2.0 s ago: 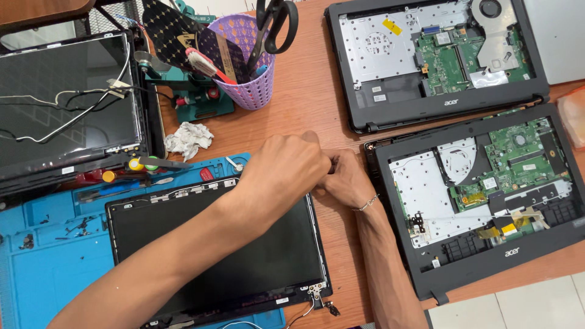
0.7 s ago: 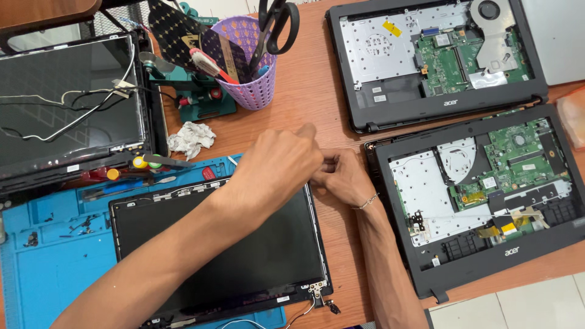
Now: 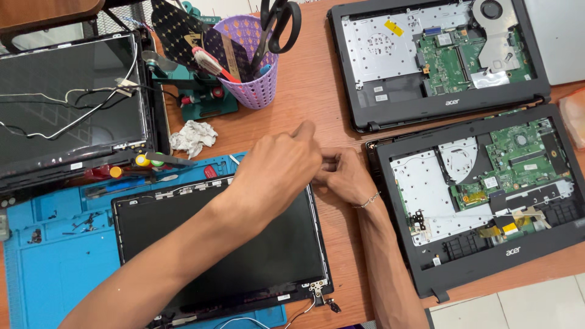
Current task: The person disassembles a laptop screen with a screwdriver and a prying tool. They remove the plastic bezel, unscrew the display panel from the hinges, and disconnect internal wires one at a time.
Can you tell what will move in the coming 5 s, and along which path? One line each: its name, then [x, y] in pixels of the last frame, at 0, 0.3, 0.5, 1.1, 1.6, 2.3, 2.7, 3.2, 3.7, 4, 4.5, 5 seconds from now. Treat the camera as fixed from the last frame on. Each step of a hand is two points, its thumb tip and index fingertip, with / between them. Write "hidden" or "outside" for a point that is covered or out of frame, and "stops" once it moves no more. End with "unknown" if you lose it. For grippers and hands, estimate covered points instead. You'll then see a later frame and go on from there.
lime green screwdriver: hidden hidden hidden [108, 261] [58, 313] [63, 310] [57, 320] [71, 310] [110, 293] [165, 276] [228, 246] [329, 211]
metal hinge with long rail: [318, 241] [318, 241] [318, 241] [318, 241] [232, 301] [189, 328] [189, 328] [195, 315] [265, 274] [348, 228] [351, 200] [356, 204]
left hand: [291, 164]/[292, 157] [283, 160]/[284, 153] [267, 156]/[268, 153] [101, 270]/[89, 261] [56, 318]/[48, 315] [62, 317]/[55, 316] [57, 324]/[53, 322] [68, 318]/[63, 316] [107, 300]/[98, 299] [160, 281]/[153, 278] [223, 250]/[217, 246] [335, 227]/[327, 219]
right hand: [311, 172]/[308, 168] [308, 169]/[304, 162] [308, 171]/[301, 160] [279, 186]/[277, 161] [162, 256]/[155, 236] [112, 284]/[107, 266] [110, 274]/[106, 269] [188, 316]/[197, 291] [261, 285]/[264, 272] [342, 226]/[345, 218] [349, 206]/[355, 200] [453, 243]/[464, 228]

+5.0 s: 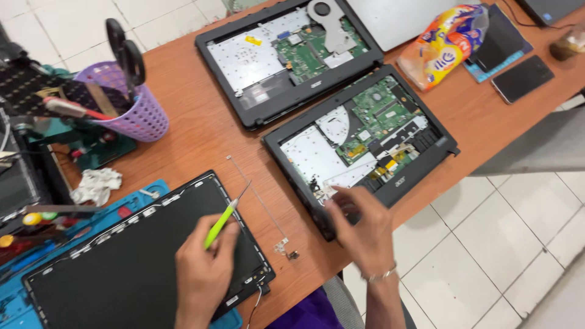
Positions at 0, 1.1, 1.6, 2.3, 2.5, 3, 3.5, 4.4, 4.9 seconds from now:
lime green screwdriver: [226, 215] [313, 180] [169, 256] outside outside outside outside outside outside
metal hinge with long rail: [350, 174] [358, 168] [253, 187] [107, 284] [86, 302] [73, 320] outside stops
left hand: [233, 227]/[228, 223] [327, 185]/[313, 173] [189, 246]/[187, 244] outside outside outside outside outside outside
right hand: [327, 202]/[332, 187] [331, 191]/[335, 176] [245, 222]/[257, 191] [80, 327]/[87, 325] outside outside outside outside outside

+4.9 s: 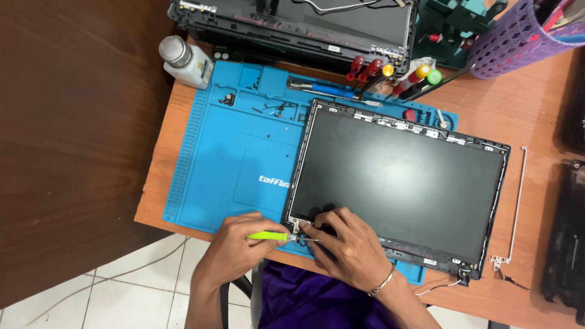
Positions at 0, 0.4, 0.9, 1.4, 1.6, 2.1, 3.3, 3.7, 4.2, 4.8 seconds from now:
lime green screwdriver: [280, 237] [280, 237] [283, 234] [250, 152] [248, 129] [252, 101] [276, 121] [276, 122] [278, 124] [304, 71]
left hand: [282, 242]/[285, 231] [275, 240]/[282, 229] [283, 239]/[285, 228] [241, 160]/[248, 164] [241, 130]/[243, 122] [255, 96]/[255, 97] [273, 116]/[272, 118] [275, 117]/[274, 121] [280, 121]/[276, 121] [315, 71]/[305, 65]
right hand: [311, 244]/[302, 223] [313, 243]/[303, 220] [314, 243]/[305, 221] [318, 249]/[308, 223] [322, 247]/[312, 228] [329, 150]/[331, 132] [322, 140]/[322, 134] [321, 143]/[324, 139] [319, 145]/[324, 141] [329, 132]/[334, 107]

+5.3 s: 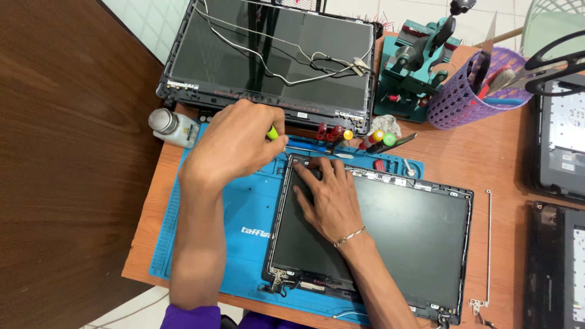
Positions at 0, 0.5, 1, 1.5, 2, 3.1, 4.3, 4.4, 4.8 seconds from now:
lime green screwdriver: [273, 134] [285, 133] [289, 137] hidden hidden hidden hidden hidden hidden
left hand: [283, 140]/[275, 137] [290, 137]/[285, 132] [294, 139]/[288, 135] [299, 146]/[285, 138] [293, 149]/[281, 139] [289, 155]/[297, 144] [281, 148]/[283, 145] [293, 147]/[282, 141] [282, 153]/[286, 148]
right hand: [297, 189]/[297, 164] [292, 196]/[294, 163] [293, 196]/[293, 163] [300, 194]/[302, 163] [306, 201]/[306, 166] [311, 206]/[309, 167] stops

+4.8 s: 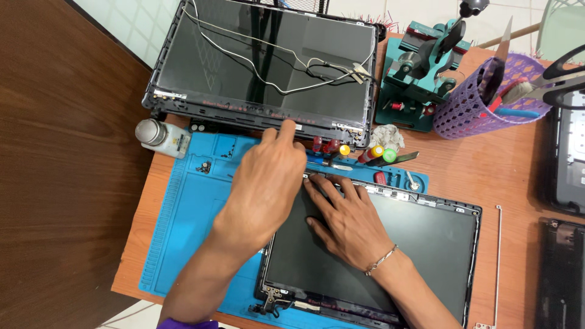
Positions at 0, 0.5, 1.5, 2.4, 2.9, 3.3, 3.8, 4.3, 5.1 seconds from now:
left hand: [281, 169]/[286, 164] [290, 170]/[294, 169] [281, 169]/[280, 169] [288, 169]/[292, 162] [288, 168]/[291, 165] [279, 165]/[280, 165] [274, 165]/[278, 167] [288, 164]/[288, 167] [304, 173]/[311, 164]
right hand: [311, 223]/[309, 181] [314, 222]/[312, 180] [314, 223]/[311, 183] [314, 223]/[312, 182] [316, 227]/[313, 185] [321, 230]/[320, 190] stops

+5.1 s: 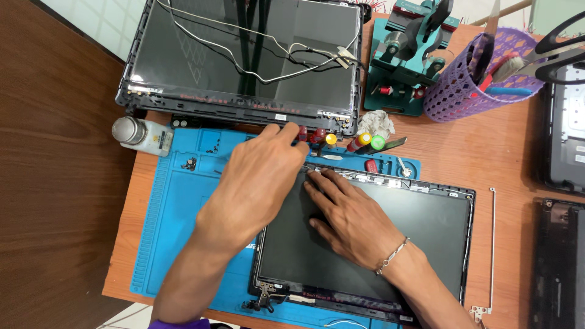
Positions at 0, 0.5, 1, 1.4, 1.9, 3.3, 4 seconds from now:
lime green screwdriver: hidden hidden [227, 156] [187, 186] [191, 187] [244, 217] [274, 220]
left hand: [286, 167]/[293, 157] [288, 154]/[277, 155] [240, 162]/[224, 153] [189, 188]/[185, 184] [191, 188]/[189, 185] [240, 223]/[236, 215] [271, 227]/[268, 214]
right hand: [314, 223]/[310, 183] [313, 223]/[309, 183] [302, 215]/[296, 182] [262, 198]/[260, 176] [259, 190]/[257, 173] [288, 207]/[290, 198] [314, 215]/[316, 205]

